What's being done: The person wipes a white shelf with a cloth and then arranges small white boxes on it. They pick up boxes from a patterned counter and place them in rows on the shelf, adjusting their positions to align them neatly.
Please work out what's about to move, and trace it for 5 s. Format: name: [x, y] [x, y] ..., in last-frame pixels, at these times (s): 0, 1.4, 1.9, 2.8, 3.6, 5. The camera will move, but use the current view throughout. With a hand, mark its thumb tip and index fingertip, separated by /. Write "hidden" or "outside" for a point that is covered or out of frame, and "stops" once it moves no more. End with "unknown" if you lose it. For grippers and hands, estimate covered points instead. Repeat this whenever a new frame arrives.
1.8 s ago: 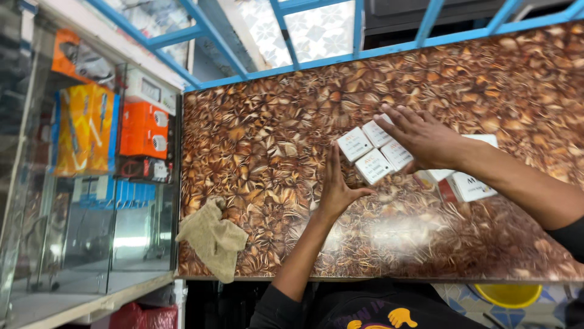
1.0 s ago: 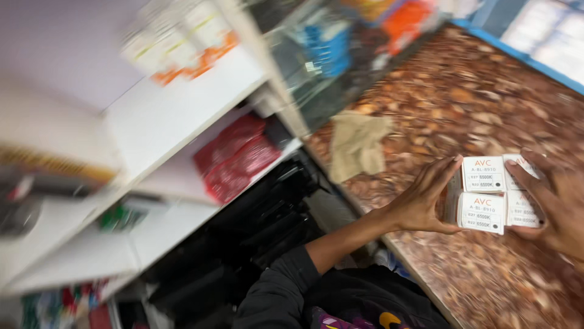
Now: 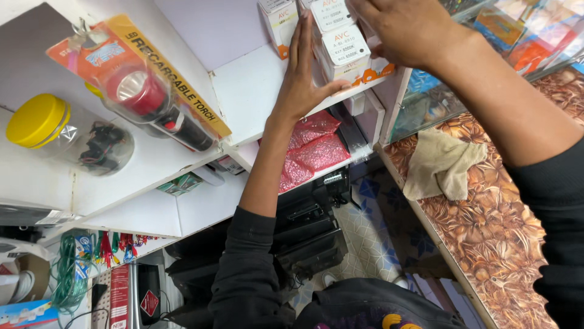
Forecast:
white AVC bulb box: hidden [353, 61] [259, 42] [292, 24] [284, 42] [289, 18]
white AVC bulb box: hidden [394, 56] [370, 40] [348, 56] [344, 65] [303, 53]
left hand: [354, 91]/[311, 26] [350, 91]/[336, 54] [267, 68]/[233, 46] [301, 60]/[301, 26] [286, 50]/[277, 39] [286, 58]/[282, 34]
right hand: [379, 60]/[355, 9] [384, 75]/[386, 58] [364, 62]/[374, 38] [341, 79]/[351, 56] [346, 86]/[345, 61] [319, 61]/[308, 36]

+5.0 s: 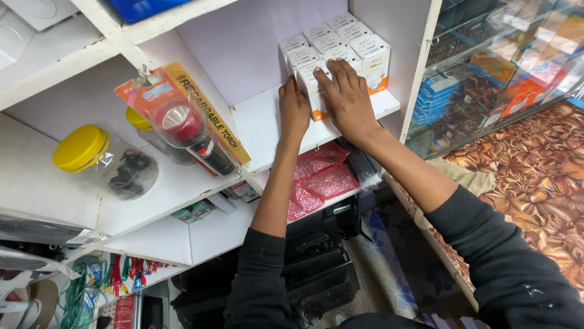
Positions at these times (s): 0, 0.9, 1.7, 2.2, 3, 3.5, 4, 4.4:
left hand: [297, 93]/[294, 74] [279, 61]/[294, 53] [286, 74]/[294, 73] [285, 78]/[288, 78] [288, 72]/[290, 70] stops
right hand: [327, 96]/[318, 75] [308, 44]/[313, 29] [316, 53]/[321, 36] [316, 56]/[321, 41] [315, 57]/[324, 42] [317, 59]/[325, 45] [319, 61]/[325, 47] [315, 107]/[326, 109]

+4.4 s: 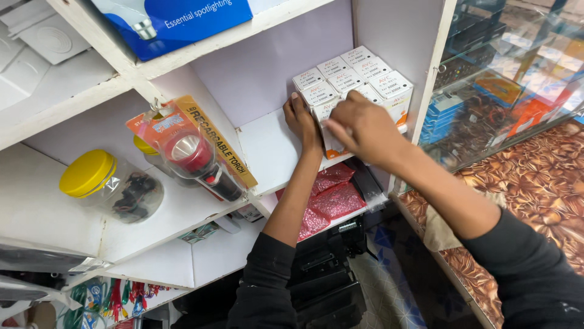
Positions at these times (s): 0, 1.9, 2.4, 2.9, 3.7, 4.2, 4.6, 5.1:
white AVC bulb box: [319, 94] [319, 94] [319, 94] [319, 94] [319, 94] [306, 95] [280, 124] [299, 136]
right hand: [326, 132]/[336, 133] outside outside outside [471, 300]/[468, 295] [457, 286]/[450, 279] [446, 285]/[439, 277] [426, 284]/[420, 280]

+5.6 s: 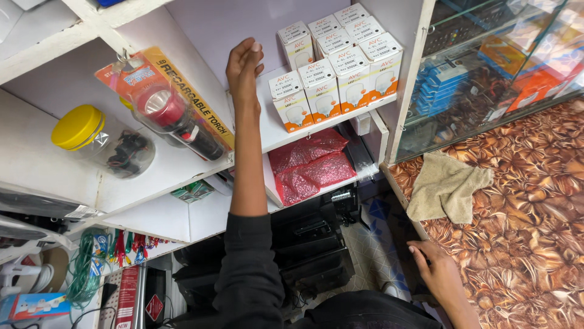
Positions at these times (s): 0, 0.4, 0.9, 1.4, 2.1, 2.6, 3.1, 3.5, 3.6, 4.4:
white AVC bulb box: [297, 44] [300, 43] [308, 54] stops
white AVC bulb box: [324, 27] [324, 27] [324, 27] [324, 27] [325, 30] [302, 25] [270, 65] [276, 67] stops
left hand: [257, 52]/[255, 45] [309, 50]/[291, 20] [298, 52]/[302, 49] [296, 51]/[299, 59] [330, 25]/[324, 26] [312, 25]/[305, 6] [273, 71]/[265, 54] [247, 95]/[245, 84] [248, 97]/[251, 85] [264, 86]/[268, 79]
right hand: [412, 255]/[408, 251] [422, 261]/[418, 257] [415, 259]/[412, 254] [417, 260]/[414, 256] [425, 264]/[421, 260] [422, 262]/[418, 259] [413, 260]/[409, 256] [404, 261]/[401, 258] [403, 261]/[400, 258] [382, 255]/[380, 255]

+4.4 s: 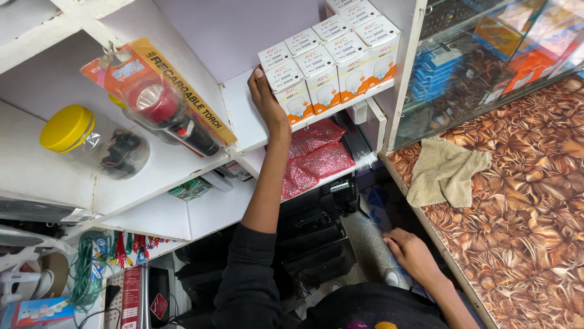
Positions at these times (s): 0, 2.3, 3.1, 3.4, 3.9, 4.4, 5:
pair of white, yellow and pink 5W bulb boxes: hidden outside outside outside [431, 275] [321, 257] [330, 245]
left hand: [259, 79]/[263, 71] [423, 213]/[427, 199] outside outside/[556, 323] [439, 322]/[419, 277] [304, 292]/[319, 247] [309, 256]/[319, 237]
right hand: [386, 245]/[383, 245] outside outside outside [436, 271]/[459, 248] [322, 286]/[320, 218] [335, 267]/[313, 222]

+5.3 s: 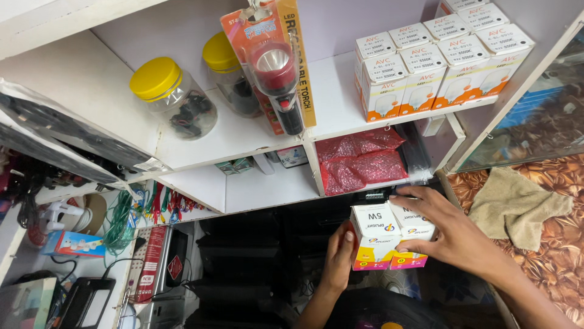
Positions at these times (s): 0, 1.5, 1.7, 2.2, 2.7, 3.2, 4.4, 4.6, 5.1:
pair of white, yellow and pink 5W bulb boxes: [391, 236] [362, 40] [338, 39] [331, 42] [332, 76] [335, 81] [336, 90] [338, 90] [346, 73]
left hand: [351, 239]/[359, 225] [336, 151]/[306, 122] [335, 156]/[303, 130] [339, 162]/[314, 135] [352, 193]/[352, 174] [350, 228]/[352, 217] [336, 259]/[338, 249] [336, 263]/[339, 253] [354, 284]/[358, 276]
right hand: [401, 256]/[393, 206] [397, 59]/[419, 41] [374, 37]/[392, 27] [334, 26]/[349, 22] [325, 80]/[310, 46] [316, 81]/[300, 53] [322, 96]/[305, 58] [325, 95]/[310, 57] [395, 125]/[392, 103]

